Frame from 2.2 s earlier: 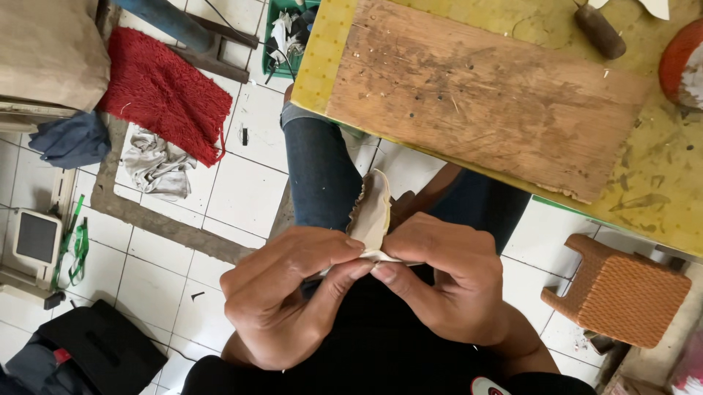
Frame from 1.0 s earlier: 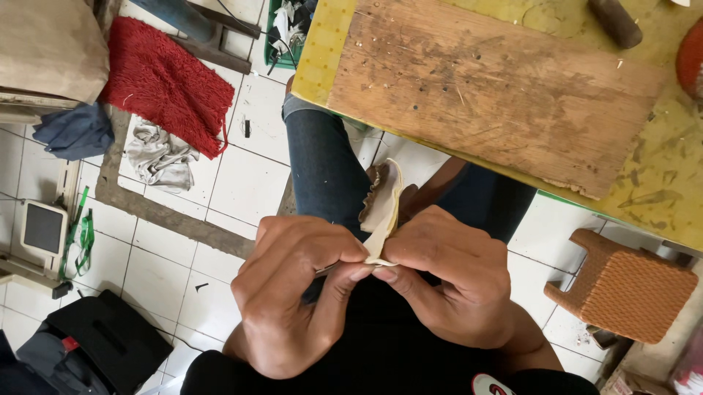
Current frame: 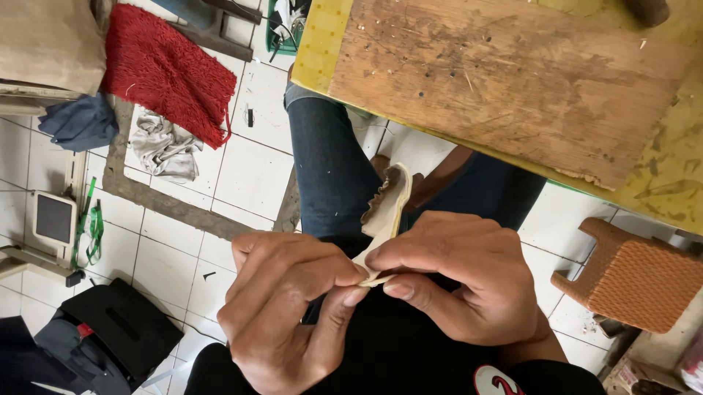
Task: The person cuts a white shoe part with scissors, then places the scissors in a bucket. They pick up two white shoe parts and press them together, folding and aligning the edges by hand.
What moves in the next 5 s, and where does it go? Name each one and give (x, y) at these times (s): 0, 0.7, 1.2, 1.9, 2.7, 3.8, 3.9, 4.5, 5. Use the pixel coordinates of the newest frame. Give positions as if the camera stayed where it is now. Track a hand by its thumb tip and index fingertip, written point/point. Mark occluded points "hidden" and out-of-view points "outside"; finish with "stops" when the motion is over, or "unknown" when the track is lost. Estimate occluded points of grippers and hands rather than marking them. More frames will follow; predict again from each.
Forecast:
white layered shoe upper piece: (382, 234) (383, 239) (385, 240) (388, 238) (394, 239) (396, 241) (397, 241) (391, 244) (386, 248)
left hand: (362, 276)/(358, 278) (363, 284)/(362, 285) (378, 298)/(370, 281) (373, 281)/(365, 278) (375, 288)/(372, 292) (376, 301)/(358, 320) (376, 302)/(347, 324) (374, 304)/(309, 332) (382, 292)/(319, 295)
right hand: (383, 281)/(371, 261) (383, 281)/(379, 270) (389, 284)/(384, 274) (387, 285)/(379, 259) (389, 277)/(382, 265) (394, 294)/(390, 264) (394, 296)/(392, 260) (395, 288)/(393, 252) (388, 287)/(390, 237)

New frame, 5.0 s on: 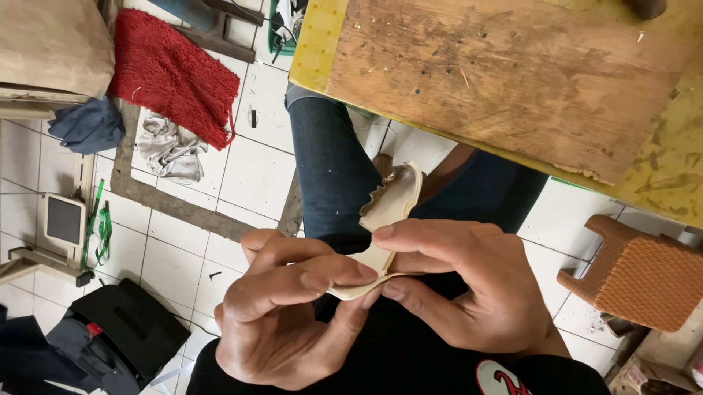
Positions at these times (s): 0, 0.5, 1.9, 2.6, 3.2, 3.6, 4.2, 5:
white layered shoe upper piece: (379, 244) (380, 242) (400, 199) (445, 188) (420, 181) (373, 185) (407, 207) (405, 196)
left hand: (375, 286)/(311, 289) (378, 288)/(301, 262) (339, 256)/(265, 210) (408, 220)/(362, 180) (407, 213)/(376, 176) (400, 219)/(382, 207) (414, 239)/(416, 212) (428, 247)/(422, 193)
right hand: (382, 282)/(384, 232) (389, 282)/(407, 234) (443, 204)/(500, 139) (485, 205)/(522, 134) (448, 210)/(485, 149) (494, 226)/(512, 186) (445, 233)/(462, 218) (447, 234)/(463, 227)

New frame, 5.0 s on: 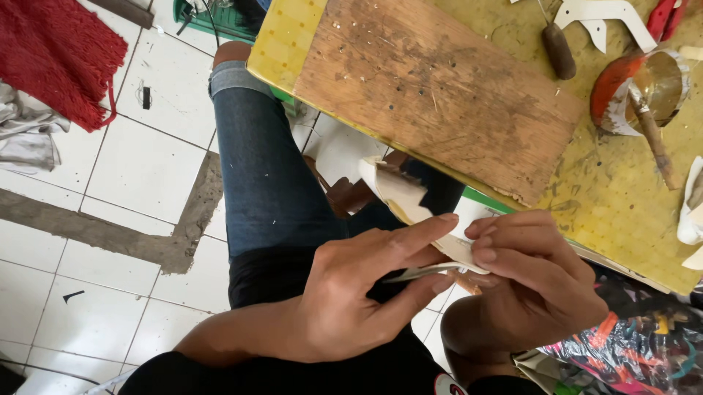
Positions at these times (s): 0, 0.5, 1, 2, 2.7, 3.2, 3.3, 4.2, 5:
white layered shoe upper piece: (421, 223) (424, 231) (453, 233) (440, 234) (457, 240) (461, 245) (463, 245) (469, 246) (472, 244)
left hand: (447, 276)/(448, 222) (455, 280)/(469, 245) (467, 278)/(474, 230) (494, 304)/(494, 290) (498, 317)/(505, 283) (517, 323)/(517, 292) (511, 329)/(514, 297) (506, 362)/(511, 301) (502, 310)/(507, 297)
right hand: (475, 265)/(477, 255) (486, 270)/(491, 264) (502, 270)/(497, 261) (508, 308)/(518, 291) (503, 301)/(522, 300) (505, 298)/(514, 302) (503, 297)/(515, 304) (517, 302)/(515, 300) (509, 310)/(521, 300)

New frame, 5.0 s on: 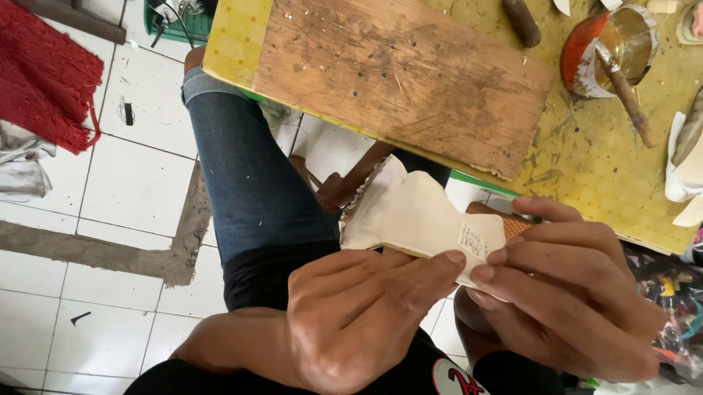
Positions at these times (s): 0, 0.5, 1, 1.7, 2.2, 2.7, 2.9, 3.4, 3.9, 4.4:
white layered shoe upper piece: (420, 219) (420, 222) (424, 224) (436, 222) (426, 229) (418, 230) (422, 232) (456, 269) (463, 283) (486, 288)
left hand: (447, 282)/(452, 268) (441, 297)/(454, 268) (450, 290)/(457, 259) (458, 268)/(454, 238) (461, 275)/(454, 243) (462, 283)/(446, 247) (446, 287)/(447, 246) (448, 246)/(470, 217) (447, 270)/(461, 254) (448, 275)/(472, 277)
right hand: (465, 282)/(475, 270) (458, 283)/(466, 277) (468, 278)/(469, 275) (490, 272)/(497, 256) (501, 262)/(509, 253) (493, 273)/(490, 259) (496, 277)/(495, 262) (511, 291)/(509, 275) (520, 283)/(513, 261) (522, 282)/(515, 261)

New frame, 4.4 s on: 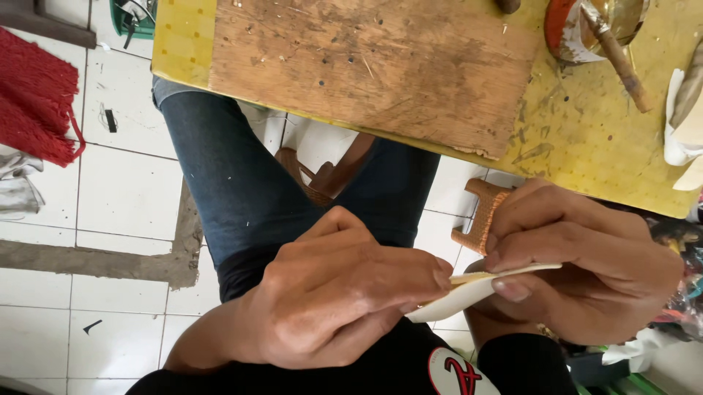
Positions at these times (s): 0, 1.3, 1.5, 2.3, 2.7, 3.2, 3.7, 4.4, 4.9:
white layered shoe upper piece: (456, 294) (473, 303) (471, 306) (475, 311) (472, 319) (461, 322) (459, 323) (468, 309) (452, 295)
left hand: (410, 287)/(435, 289) (434, 353)/(461, 327) (443, 325)/(448, 308) (459, 314)/(471, 300) (458, 328)/(473, 310) (436, 335)/(452, 314) (438, 352)/(444, 320) (431, 333)/(458, 327) (433, 332)/(453, 322)
right hand: (497, 282)/(490, 259) (491, 325)/(483, 282) (486, 320)/(478, 286) (469, 316)/(465, 297) (477, 318)/(470, 299) (480, 314)/(472, 300) (479, 324)/(468, 302) (481, 315)/(470, 298) (476, 320)/(463, 301)

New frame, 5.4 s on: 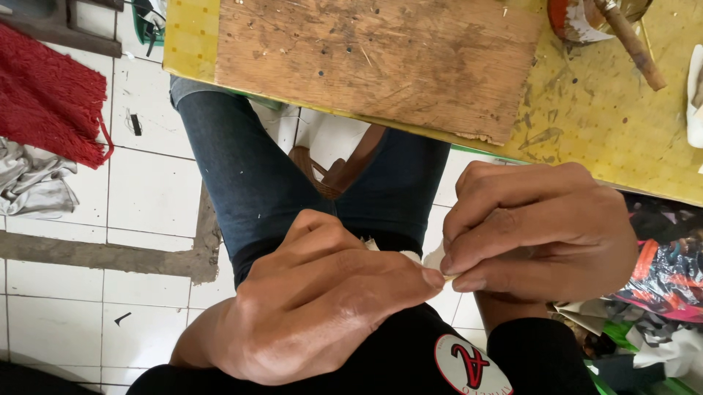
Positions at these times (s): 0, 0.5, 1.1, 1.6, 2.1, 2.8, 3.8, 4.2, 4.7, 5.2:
white layered shoe upper piece: (428, 260) (420, 253) (415, 241) (413, 240) (410, 240) (404, 240) (362, 152) (343, 159) (321, 205) (339, 221)
left hand: (404, 281)/(431, 281) (419, 293)/(421, 278) (417, 288)/(417, 271) (418, 277)/(418, 265) (413, 289)/(416, 264) (412, 266)/(417, 262) (302, 203)/(253, 210) (323, 210)/(266, 177) (314, 228)/(311, 212) (309, 295)/(321, 254)
right hand: (465, 284)/(451, 265) (451, 279)/(443, 266) (429, 286)/(425, 265) (430, 277)/(426, 265) (427, 272)/(429, 263) (435, 277)/(426, 256) (409, 219)/(429, 163) (392, 185)/(438, 152) (371, 222)/(428, 161) (366, 236)/(455, 122)

